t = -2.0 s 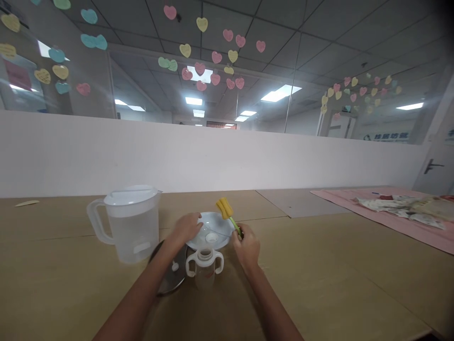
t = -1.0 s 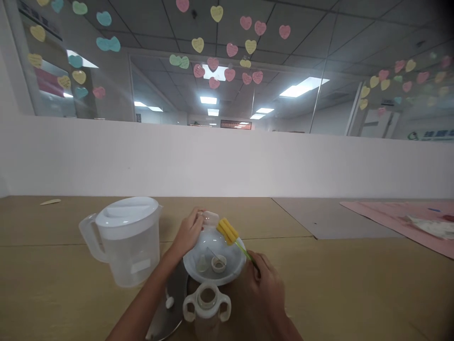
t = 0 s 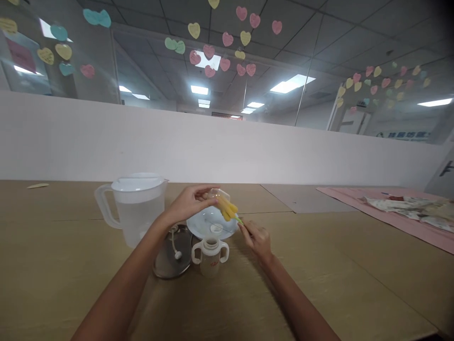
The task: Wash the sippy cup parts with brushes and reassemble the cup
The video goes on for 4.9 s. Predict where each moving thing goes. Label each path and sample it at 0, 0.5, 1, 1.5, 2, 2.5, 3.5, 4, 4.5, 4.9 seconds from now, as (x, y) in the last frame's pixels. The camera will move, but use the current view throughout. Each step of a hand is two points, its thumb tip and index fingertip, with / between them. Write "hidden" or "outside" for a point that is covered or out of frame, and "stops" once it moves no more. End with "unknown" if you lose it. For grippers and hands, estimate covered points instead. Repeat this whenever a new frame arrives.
clear dome cap: (220, 198) (179, 225) (182, 240) (182, 240) (182, 240) (182, 240) (182, 240) (182, 240) (182, 240) hidden
white screw collar ring: (216, 229) (216, 229) (216, 229) (216, 229) (216, 229) (216, 229) hidden hidden (214, 224) (214, 212)
translucent silicone nipple: hidden hidden hidden (211, 208) (208, 198) (181, 233) hidden hidden hidden hidden
left hand: (218, 199)/(220, 187) (173, 231)/(182, 220) (194, 225)/(198, 221) (208, 216)/(213, 212) (207, 199)/(208, 198) (181, 234)/(182, 232) (216, 234)/(209, 240) (214, 232)/(209, 224) (213, 232)/(214, 228) (215, 210)/(215, 213)

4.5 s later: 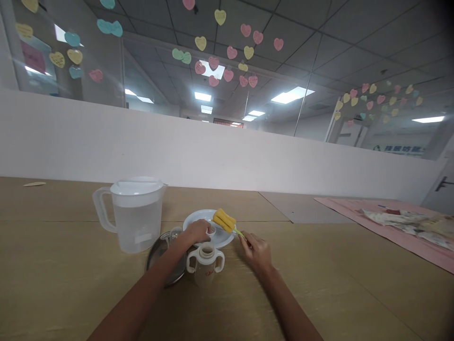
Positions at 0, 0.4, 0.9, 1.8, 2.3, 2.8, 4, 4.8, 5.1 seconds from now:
yellow sponge brush with green handle: (235, 230) (236, 227) (234, 229) (236, 227) (236, 228) (237, 226) (246, 224) (224, 236) (224, 230)
clear sippy cup with white handles: (205, 264) (205, 264) (205, 264) (205, 264) (205, 264) (205, 264) (205, 218) (206, 219) (189, 208)
white screw collar ring: (211, 230) (211, 219) (206, 212) (178, 253) stops
left hand: (209, 239)/(211, 234) (212, 217)/(212, 219) (208, 214)/(205, 206) (170, 259)/(180, 247) (177, 242)/(179, 243) (211, 234)/(209, 233) (217, 226)/(212, 205) (215, 231)/(227, 228) (198, 216)/(209, 212)
right hand: (242, 239)/(239, 235) (242, 237)/(239, 234) (241, 238)/(238, 233) (243, 237)/(241, 234) (243, 236)/(241, 234) (244, 236)/(242, 232) (249, 236)/(248, 231) (233, 244)/(226, 234) (238, 239)/(234, 232)

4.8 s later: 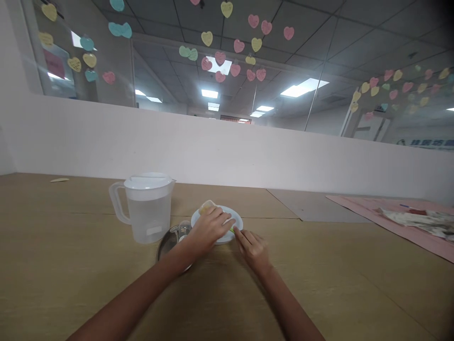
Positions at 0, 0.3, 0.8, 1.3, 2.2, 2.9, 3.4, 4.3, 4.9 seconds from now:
yellow sponge brush with green handle: (230, 229) (230, 224) (248, 228) (244, 231) (248, 238) stops
clear sippy cup with white handles: (212, 213) (196, 203) (220, 228) (229, 256) (226, 259) stops
silicone straw with white weight: (177, 251) (177, 251) (177, 251) (177, 251) (177, 251) (195, 208) (210, 200) (212, 201) (216, 202)
thin wire straw brush: (221, 226) (221, 226) (221, 226) (221, 226) (217, 222) (254, 174) (252, 178) (243, 184) (240, 184)
left hand: (221, 225)/(233, 222) (205, 211)/(215, 207) (229, 231)/(227, 204) (234, 265)/(240, 240) (179, 239)/(176, 244) (191, 212)/(193, 212) (218, 201)/(219, 204) (220, 201)/(220, 209) (222, 204)/(225, 210)
right hand: (239, 238)/(232, 229) (244, 233)/(240, 227) (256, 236)/(255, 238) (250, 226)/(248, 230) (230, 221)/(222, 224) (247, 185)/(243, 179) (259, 171)/(247, 186) (251, 175)/(243, 189) (242, 179)/(233, 192)

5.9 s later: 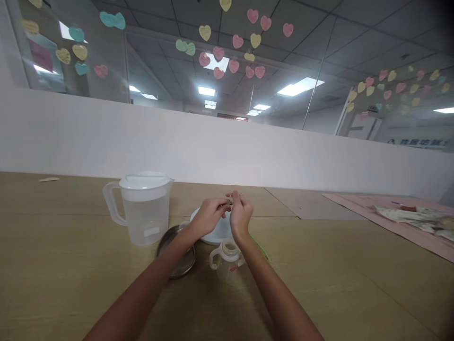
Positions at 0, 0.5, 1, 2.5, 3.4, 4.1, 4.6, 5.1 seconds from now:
white screw collar ring: (184, 246) (184, 246) (184, 246) (178, 241) (210, 212) (223, 207) (231, 205) (255, 198)
translucent silicone nipple: hidden hidden hidden (178, 234) (210, 206) (222, 203) hidden hidden
silicone straw with white weight: (224, 206) (222, 210) (215, 207) (229, 211) (227, 244) (226, 261) stops
thin wire straw brush: (251, 196) (257, 199) hidden (215, 228) hidden hidden hidden hidden
left hand: (229, 206)/(232, 214) (226, 209)/(226, 221) (217, 207)/(221, 207) (183, 235)/(184, 232) (208, 206)/(205, 212) (219, 200)/(220, 204) (225, 204)/(227, 206) (235, 229)/(237, 222)
right hand: (237, 190)/(226, 196) (269, 182)/(262, 186) (239, 207)/(240, 202) (226, 202)/(221, 197) (225, 240)/(221, 228) (215, 211)/(207, 197) (224, 202)/(219, 193) (242, 190)/(241, 197)

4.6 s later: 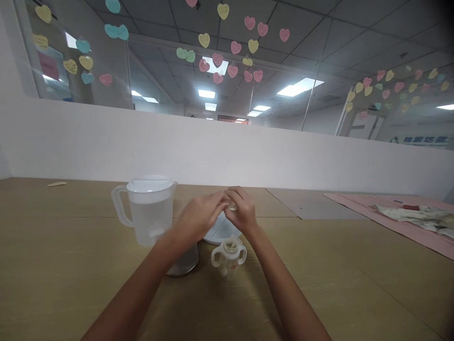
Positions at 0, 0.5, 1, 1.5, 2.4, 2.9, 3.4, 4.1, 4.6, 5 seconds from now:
clear dome cap: (191, 229) (191, 229) (191, 229) (191, 229) (191, 229) (191, 229) (191, 229) (191, 229) (209, 222) (228, 216)
white screw collar ring: (231, 206) (254, 199) (242, 231) (241, 237) (230, 244) (230, 246) (231, 245) (229, 244) stops
left hand: (226, 205)/(228, 207) (236, 228)/(238, 221) (233, 248)/(237, 239) (234, 251)/(239, 240) (226, 259)/(232, 243) (223, 259)/(233, 242) (222, 258)/(233, 241) (222, 261)/(231, 244) unknown
right hand: (226, 203)/(220, 195) (242, 191)/(241, 198) (235, 225)/(240, 221) (238, 234)/(236, 231) (237, 237)/(227, 238) (237, 234)/(227, 240) (232, 240)/(229, 236) (229, 237)/(226, 234) (224, 237)/(226, 233) (233, 234)/(232, 218)

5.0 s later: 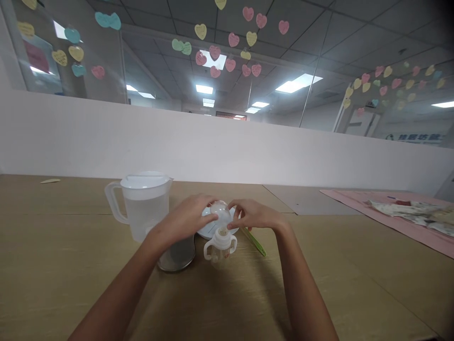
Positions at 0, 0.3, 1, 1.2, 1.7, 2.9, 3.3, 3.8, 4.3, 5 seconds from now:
clear dome cap: (219, 210) (223, 228) (223, 228) (224, 226) (221, 223) (221, 225) (229, 203) (221, 221) hidden hidden
white screw collar ring: (222, 240) (222, 240) (222, 240) (222, 240) (220, 235) (220, 239) (221, 237) (221, 238) (220, 240) (225, 222)
translucent silicone nipple: (223, 231) (223, 231) (223, 231) (223, 231) (221, 225) (221, 230) (221, 228) (221, 229) (222, 231) (226, 214)
left hand: (216, 214)/(219, 204) (225, 233)/(228, 228) (222, 232)/(229, 229) (223, 236)/(230, 217) (221, 253)/(210, 225) (219, 254)/(213, 228) (220, 254)/(215, 230) (220, 254)/(215, 230) (223, 253)/(217, 227) (225, 250)/(221, 218)
right hand: (228, 230)/(227, 214) (228, 241)/(230, 230) (226, 246)/(228, 232) (226, 245)/(222, 219) (221, 243)/(218, 223) (218, 239)/(218, 225) (229, 215)/(228, 198) (218, 218)/(222, 223) (224, 246)/(212, 235) (230, 214)/(223, 214)

